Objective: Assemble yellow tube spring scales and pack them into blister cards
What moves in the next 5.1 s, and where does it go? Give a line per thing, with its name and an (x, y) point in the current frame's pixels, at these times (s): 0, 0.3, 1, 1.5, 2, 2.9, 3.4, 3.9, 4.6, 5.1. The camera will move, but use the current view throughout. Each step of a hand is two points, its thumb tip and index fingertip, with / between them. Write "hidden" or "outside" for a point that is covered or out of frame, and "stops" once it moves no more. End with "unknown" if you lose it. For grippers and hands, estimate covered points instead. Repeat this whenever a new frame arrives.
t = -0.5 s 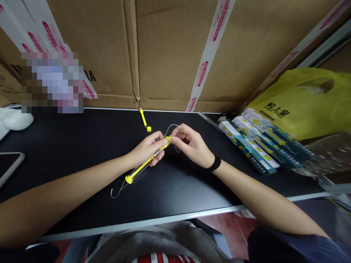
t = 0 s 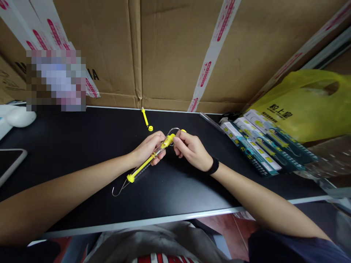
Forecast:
left hand: (165, 137)/(164, 143) (173, 141)/(166, 145) (173, 152)/(168, 148) (171, 154)/(176, 141) (171, 152)/(172, 144) (172, 143)/(170, 147) (170, 137)/(168, 141) (168, 136)/(167, 144) (168, 136)/(168, 150) (172, 152)/(171, 146)
right hand: (173, 138)/(177, 147) (173, 141)/(178, 148) (176, 146)/(185, 147) (180, 139)/(188, 142) (178, 140)/(186, 146) (173, 143)/(184, 147) (169, 140)/(173, 148) (170, 142)/(177, 147) (172, 140)/(177, 148) (175, 153)/(171, 143)

